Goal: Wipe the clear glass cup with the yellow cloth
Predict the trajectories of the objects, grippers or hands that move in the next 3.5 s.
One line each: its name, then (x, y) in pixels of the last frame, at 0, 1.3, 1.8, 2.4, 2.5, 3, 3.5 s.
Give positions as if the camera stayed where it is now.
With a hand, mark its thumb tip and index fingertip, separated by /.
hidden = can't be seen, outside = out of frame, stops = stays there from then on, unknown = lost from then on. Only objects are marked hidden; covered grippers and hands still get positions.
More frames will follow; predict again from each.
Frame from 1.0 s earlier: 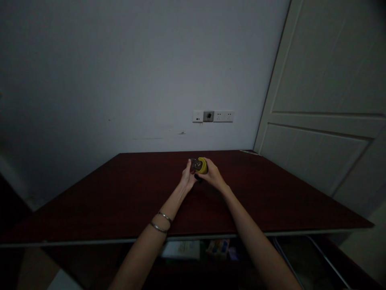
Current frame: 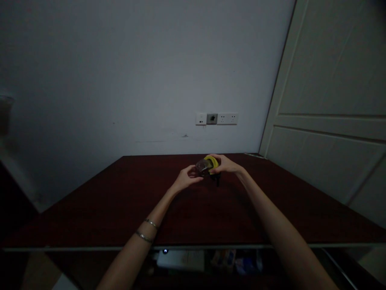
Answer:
clear glass cup: (204, 167) (196, 163) (194, 166) (192, 171) (194, 172) (198, 176) (194, 179)
yellow cloth: (212, 164) (204, 166) (203, 170) (211, 166) (209, 164) (203, 170) (198, 172)
left hand: (202, 179)/(200, 167) (190, 161)/(195, 163) (187, 161)/(196, 164) (188, 167)/(198, 168) (190, 167)/(199, 169) (194, 168)/(201, 170) (192, 169)/(197, 169)
right hand: (212, 172)/(205, 161) (198, 166)/(202, 159) (199, 170)/(201, 164) (213, 160)/(213, 157) (210, 159)/(209, 155) (204, 166)/(201, 161) (195, 175)/(193, 169)

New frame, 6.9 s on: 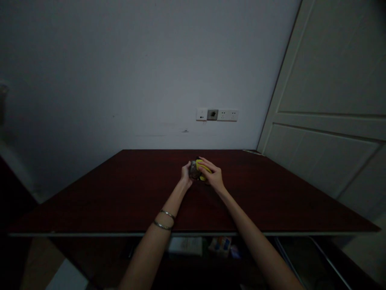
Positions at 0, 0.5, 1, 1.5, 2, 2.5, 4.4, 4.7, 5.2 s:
left hand: (191, 162)/(196, 163) (193, 163)/(200, 165) (190, 165)/(195, 164) (195, 165)/(199, 165) (190, 163)/(193, 157) (198, 179)/(197, 159) stops
right hand: (200, 168)/(198, 163) (204, 164)/(203, 159) (198, 172)/(202, 157) (195, 180)/(197, 160) (196, 170)/(200, 159) (197, 169)/(199, 161) (197, 168)/(195, 162) (198, 169)/(196, 162) (201, 165)/(199, 160)

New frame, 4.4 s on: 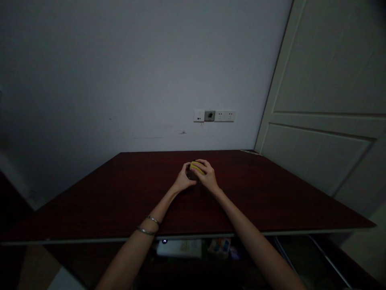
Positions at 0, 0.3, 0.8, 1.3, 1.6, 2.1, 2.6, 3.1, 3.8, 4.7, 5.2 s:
left hand: (198, 182)/(193, 164) (199, 182)/(193, 164) (198, 180)/(191, 165) (198, 181)/(193, 164) (198, 180)/(192, 163) (196, 182)/(192, 164) (197, 183)/(193, 164) (200, 179)/(193, 164) (198, 177)/(193, 165) (196, 178)/(190, 166) (197, 174)/(192, 166)
right hand: (195, 169)/(193, 163) (196, 170)/(194, 164) (199, 166)/(197, 161) (199, 166)/(198, 163) (197, 170)/(195, 164) (195, 173)/(193, 167) (196, 171)/(194, 165) (199, 167)/(198, 162) (199, 168)/(198, 163) (195, 175)/(192, 172) (198, 171)/(196, 166)

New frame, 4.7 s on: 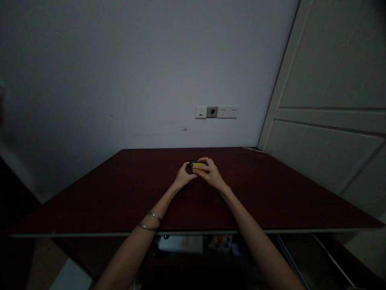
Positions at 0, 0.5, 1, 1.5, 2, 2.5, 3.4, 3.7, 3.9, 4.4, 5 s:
left hand: (197, 175)/(191, 163) (198, 171)/(193, 163) (197, 169)/(192, 163) (197, 169)/(196, 165) (194, 166)/(195, 165) (193, 166)/(198, 168) (199, 177)/(194, 161) (200, 177)/(194, 160) (200, 178)/(194, 159) (199, 176)/(192, 159) (198, 174)/(192, 160)
right hand: (196, 172)/(193, 169) (199, 167)/(197, 163) (199, 166)/(197, 162) (202, 162)/(200, 155) (193, 181)/(199, 153) (195, 176)/(200, 154) (196, 171)/(200, 156) (202, 162)/(204, 154) (200, 166)/(198, 158) (198, 166)/(196, 160) (196, 166)/(194, 159)

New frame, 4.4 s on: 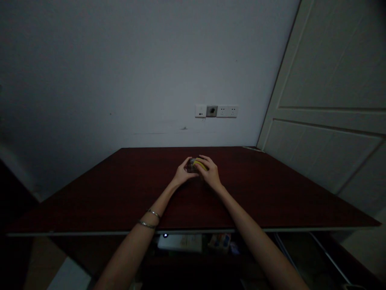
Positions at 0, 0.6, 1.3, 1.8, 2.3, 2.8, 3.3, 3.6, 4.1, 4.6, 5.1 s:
yellow cloth: (200, 165) (198, 165) (202, 168) (204, 170) (204, 170) (206, 173) (203, 170) stops
left hand: (198, 175)/(192, 158) (198, 173)/(192, 159) (200, 174)/(192, 160) (199, 173)/(196, 161) (199, 173)/(197, 164) (200, 176)/(195, 163) (199, 176)/(194, 163) (200, 176)/(195, 163) (195, 167)/(196, 170) (194, 168)/(196, 171) (201, 175)/(196, 163)
right hand: (198, 165)/(195, 160) (196, 165)/(193, 159) (200, 164)/(197, 158) (202, 162)/(199, 157) (201, 164)/(198, 158) (200, 165)/(198, 161) (198, 167)/(195, 163) (198, 166)/(196, 162) (195, 173)/(198, 155) (196, 172)/(199, 155) (196, 166)/(199, 157)

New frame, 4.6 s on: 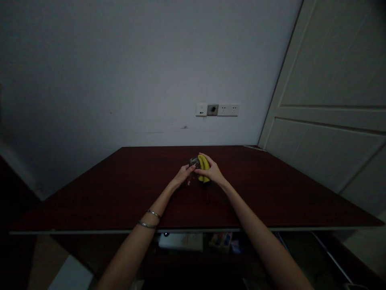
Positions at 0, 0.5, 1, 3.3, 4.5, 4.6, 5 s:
left hand: (195, 167)/(196, 170) (201, 174)/(197, 162) (202, 176)/(197, 161) (197, 174)/(191, 159) (198, 171)/(195, 163) (199, 171)/(196, 163) (198, 168)/(194, 161)
right hand: (196, 171)/(199, 154) (197, 165)/(200, 156) (203, 158)/(201, 152) (194, 164)/(190, 161) (195, 166)/(191, 163) (197, 161)/(193, 158) (198, 165)/(193, 162)

